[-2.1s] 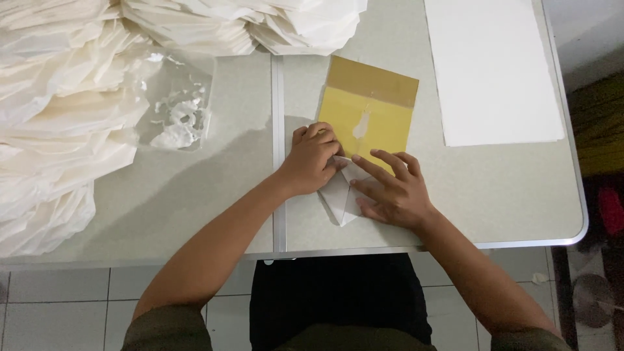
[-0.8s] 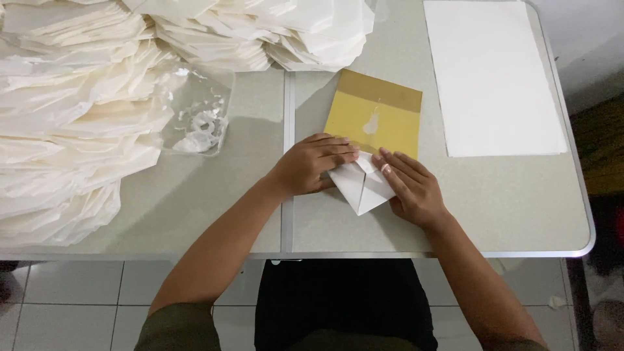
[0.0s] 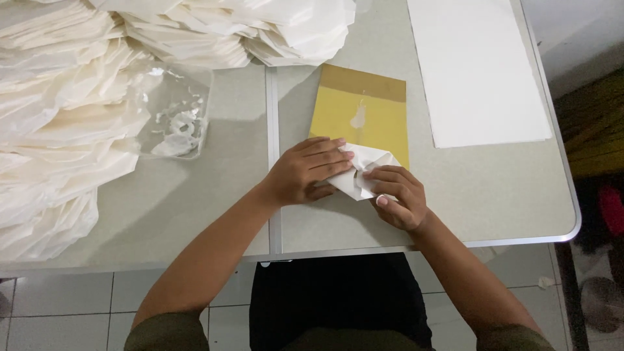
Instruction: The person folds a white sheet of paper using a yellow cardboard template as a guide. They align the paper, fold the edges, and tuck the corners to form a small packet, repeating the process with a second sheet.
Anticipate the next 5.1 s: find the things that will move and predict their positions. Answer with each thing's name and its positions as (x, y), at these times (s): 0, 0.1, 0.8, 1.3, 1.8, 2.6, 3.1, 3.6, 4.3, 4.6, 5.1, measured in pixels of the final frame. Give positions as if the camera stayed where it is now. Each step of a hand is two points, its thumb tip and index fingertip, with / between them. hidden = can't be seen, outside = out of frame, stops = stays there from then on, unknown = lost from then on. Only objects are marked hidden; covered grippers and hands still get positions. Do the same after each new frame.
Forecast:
left hand: (346, 195)/(353, 166) (345, 191)/(351, 166) (346, 190)/(355, 182) (349, 184)/(344, 183) (348, 178)/(340, 181) (347, 174)/(339, 179) (346, 167)/(340, 171) (347, 165)/(337, 145) (339, 161)/(339, 152) (341, 163)/(340, 156) (340, 168)/(340, 163)
right hand: (364, 192)/(376, 204) (366, 192)/(377, 204) (374, 200)/(381, 202) (373, 184)/(377, 175) (368, 177)/(372, 156) (363, 179)/(375, 137) (360, 172)/(372, 136) (359, 170)/(374, 122) (356, 168)/(364, 121) (357, 170)/(361, 127) (366, 178)/(361, 137)

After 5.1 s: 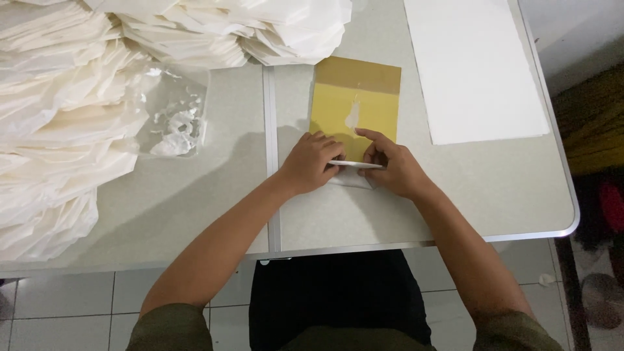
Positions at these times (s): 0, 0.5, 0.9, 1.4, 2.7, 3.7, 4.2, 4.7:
yellow cardboard template: (354, 120) (353, 119) (354, 119) (354, 119) (355, 119) (354, 128) (373, 99) (378, 77)
folded white paper packet: (352, 172) (356, 177) (355, 178) (353, 175) (353, 175) (345, 185) (329, 156) (304, 109)
left hand: (338, 166)/(338, 161) (342, 185)/(337, 177) (340, 185)/(336, 174) (339, 166)/(337, 166) (339, 163)/(338, 165) (324, 177)/(324, 179) (323, 161)/(328, 152) (301, 122)/(292, 113)
right hand: (365, 176)/(359, 135) (367, 195)/(357, 143) (364, 191)/(357, 150) (363, 175)/(363, 147) (358, 172)/(358, 148) (383, 83)/(405, 48) (426, 59)/(455, 30) (451, 61)/(503, 48)

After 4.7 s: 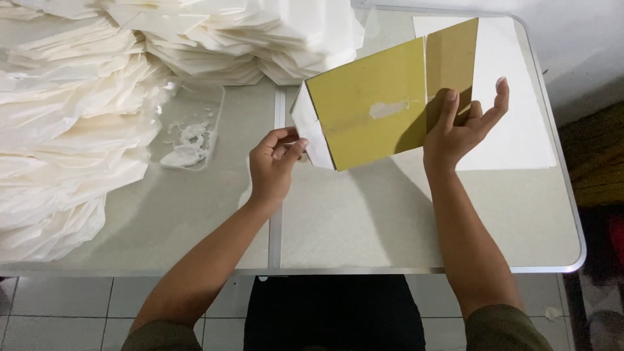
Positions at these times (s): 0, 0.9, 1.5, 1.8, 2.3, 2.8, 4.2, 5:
yellow cardboard template: (385, 102) (381, 115) (413, 108) (419, 108) (425, 113) (424, 111) (464, 99) (357, 168)
folded white paper packet: (311, 129) (304, 129) (309, 119) (311, 124) (318, 128) (319, 128) (281, 86) (334, 164)
left hand: (308, 141)/(300, 131) (302, 136)/(298, 141) (274, 130)/(270, 136) (289, 136)/(289, 127) (289, 133)/(258, 160) (289, 131)/(259, 158) (226, 108)/(229, 105) (293, 153)/(288, 114)
right hand: (458, 91)/(508, 83) (444, 90)/(481, 71) (481, 83)/(519, 72) (487, 87)/(518, 71) (486, 82)/(521, 71) (486, 82)/(522, 69) (534, 82)/(572, 78) (387, 124)/(398, 85)

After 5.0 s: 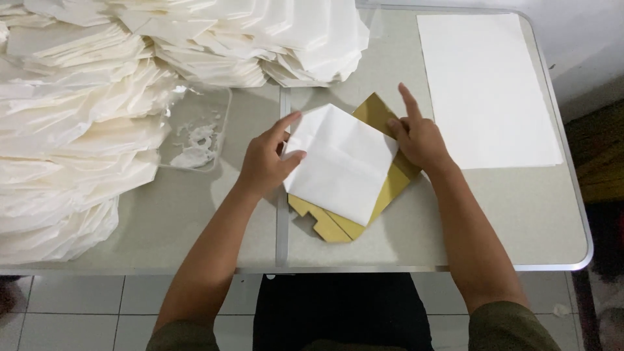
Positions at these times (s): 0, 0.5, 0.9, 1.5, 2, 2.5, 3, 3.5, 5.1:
folded white paper packet: (340, 164) (366, 180) (373, 184) (384, 183) (379, 181) (377, 181) (382, 186) (358, 211) hidden
left hand: (299, 154)/(294, 115) (327, 171)/(327, 130) (344, 172)/(332, 131) (368, 242)/(355, 176) (365, 242)/(355, 174) (365, 245)/(354, 179) (366, 242)/(344, 184) (323, 211)/(308, 181) unknown
right hand: (391, 124)/(402, 85) (391, 125)/(407, 85) (372, 126)/(383, 88) (336, 129)/(330, 106) (319, 118)/(309, 106) (326, 106)/(320, 94) (336, 101)/(331, 91) (403, 128)/(406, 108) (401, 136)/(399, 120)

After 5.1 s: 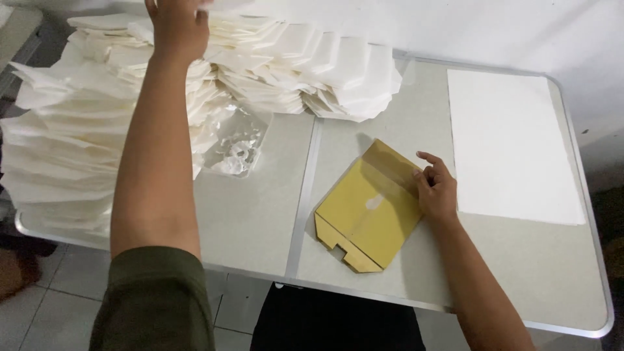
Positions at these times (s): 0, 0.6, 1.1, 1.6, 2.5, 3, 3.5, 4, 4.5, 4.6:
yellow cardboard template: (371, 207) (371, 207) (375, 206) (353, 189) (354, 189) (354, 189) (355, 188) (353, 194) (285, 183) (269, 184)
flat white paper sheet: (510, 144) (510, 144) (510, 144) (504, 146) (505, 143) (505, 120) (479, 173) (476, 226) (426, 210) (404, 213)
right hand: (418, 171)/(417, 156) (413, 174)/(415, 156) (435, 173)/(467, 139) (456, 173)/(474, 146) (471, 169)/(492, 147) (502, 165)/(536, 146) (502, 260)/(534, 250) (484, 283)/(501, 253) (450, 274)/(465, 241) (436, 272)/(448, 234)

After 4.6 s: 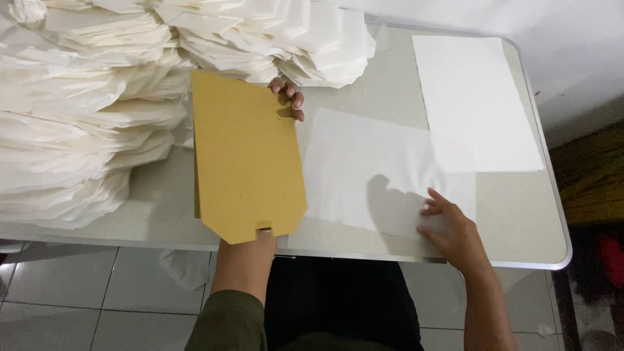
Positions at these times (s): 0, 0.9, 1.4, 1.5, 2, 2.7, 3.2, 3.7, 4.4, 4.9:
yellow cardboard template: (249, 158) (279, 152) (280, 153) (279, 153) (284, 157) (356, 166) (357, 164) (356, 159) (353, 146) (352, 144)
flat white paper sheet: (385, 178) (377, 171) (388, 174) (387, 174) (364, 179) (368, 161) stops
left hand: (259, 81)/(280, 104) (254, 138)/(275, 158) (260, 92)/(282, 113) (263, 88)/(284, 109) (278, 83)/(294, 101) (330, 108)/(322, 89) (337, 145)/(328, 113) (333, 148)/(321, 103) (338, 163)/(312, 114) (337, 160)/(310, 112)
right hand: (419, 229)/(428, 193) (350, 231)/(358, 187) (364, 216)/(369, 187) (366, 215)/(370, 187) (342, 228)/(349, 195) (392, 140)/(409, 106) (395, 151)/(400, 114) (395, 151)/(402, 113) (398, 165)/(394, 118) (396, 163)/(392, 119)

